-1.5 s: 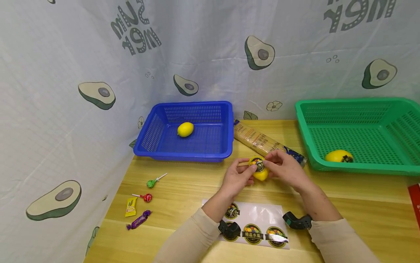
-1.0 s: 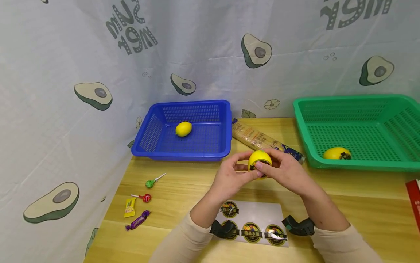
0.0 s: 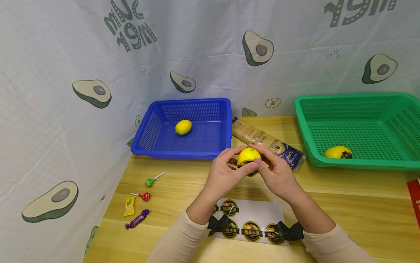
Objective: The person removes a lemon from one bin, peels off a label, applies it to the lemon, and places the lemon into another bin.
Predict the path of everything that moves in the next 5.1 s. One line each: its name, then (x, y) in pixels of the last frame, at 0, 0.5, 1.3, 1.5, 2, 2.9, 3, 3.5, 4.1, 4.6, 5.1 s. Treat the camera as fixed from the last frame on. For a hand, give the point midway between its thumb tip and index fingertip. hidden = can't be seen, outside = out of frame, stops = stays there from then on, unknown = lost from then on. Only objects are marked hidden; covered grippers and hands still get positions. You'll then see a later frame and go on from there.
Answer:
yellow lemon: (249, 159) (250, 159) (251, 162) (252, 163) (260, 158) (259, 157) (258, 158) (256, 163) (255, 164) (256, 165) (287, 148)
round black and gold fruit sticker: (250, 166) (251, 169) (251, 167) (254, 169) (261, 162) (257, 159) (258, 160) (255, 164) (255, 165) (257, 165) (288, 148)
left hand: (262, 156) (259, 153) (255, 154) (257, 156) (261, 157) (263, 160) (263, 161) (268, 164) (267, 165) (269, 165) (303, 148)
right hand: (261, 152) (261, 152) (261, 153) (263, 151) (265, 151) (265, 151) (268, 149) (278, 153) (379, 162) (400, 162) (398, 163)

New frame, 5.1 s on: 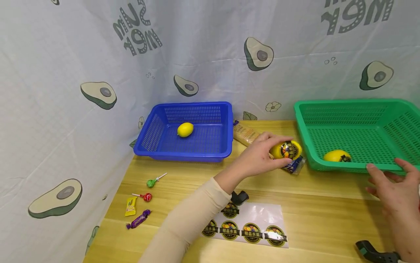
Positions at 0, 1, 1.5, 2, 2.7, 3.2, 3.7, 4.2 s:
yellow lemon: (287, 150) (328, 142) (326, 147) (327, 155) stops
yellow lemon: (337, 156) (337, 156) (353, 157) stops
round black and gold fruit sticker: (288, 150) (334, 143) hidden hidden (327, 153) stops
left hand: (303, 150) (341, 144) (336, 146) (286, 172) (202, 126) (197, 126) (199, 127) (198, 129)

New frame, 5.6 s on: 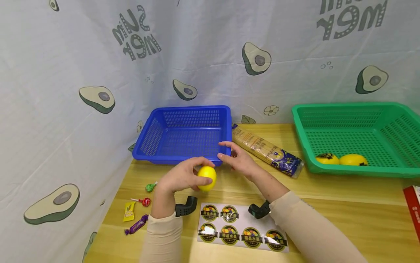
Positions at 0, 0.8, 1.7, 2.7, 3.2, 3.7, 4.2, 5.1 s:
yellow lemon: (207, 178) (256, 176) stops
round black and gold fruit sticker: (229, 214) (229, 214) (229, 214) (235, 202) (241, 177) (244, 182) (246, 177) (255, 169)
left hand: (222, 176) (271, 168) (232, 215) (238, 216) (243, 185) (245, 185) (246, 179) (256, 170)
right hand: (227, 149) (274, 189) (241, 211) (249, 202) (256, 187) (259, 183) (261, 179) (269, 168)

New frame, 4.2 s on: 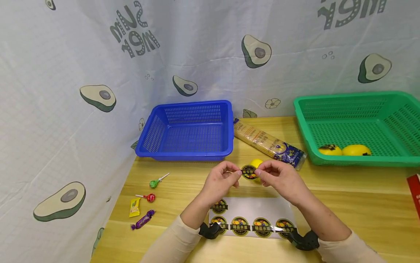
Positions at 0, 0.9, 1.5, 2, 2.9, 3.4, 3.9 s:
yellow lemon: (257, 168) (257, 168) (257, 168) (259, 173) (268, 170) (261, 161) (256, 160)
round black and gold fruit sticker: (249, 172) (258, 164) (258, 164) (258, 166) (270, 174) (260, 166) (255, 166)
left hand: (250, 173) (259, 164) (259, 165) (260, 165) (277, 170) (267, 161) (266, 158)
right hand: (264, 173) (272, 161) (272, 162) (272, 166) (272, 162) (270, 155) (266, 156)

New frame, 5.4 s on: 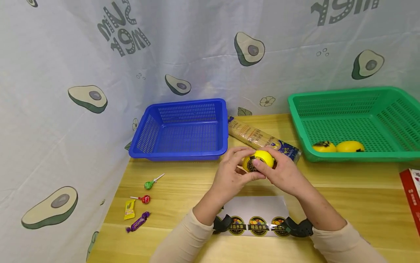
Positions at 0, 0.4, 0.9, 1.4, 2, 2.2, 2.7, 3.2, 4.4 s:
yellow lemon: (261, 161) (263, 162) (260, 164) (262, 164) (261, 166) (259, 166) (256, 161) (257, 163) (318, 130)
round black and gold fruit sticker: (257, 165) (259, 165) (260, 165) (261, 167) (262, 169) (261, 167) (257, 161) (257, 163) (320, 128)
left hand: (268, 163) (269, 167) (270, 166) (270, 168) (265, 162) (267, 162) (266, 164) (267, 166) (329, 128)
right hand: (261, 158) (263, 161) (271, 156) (269, 157) (271, 158) (273, 157) (295, 155) (378, 156) (389, 154)

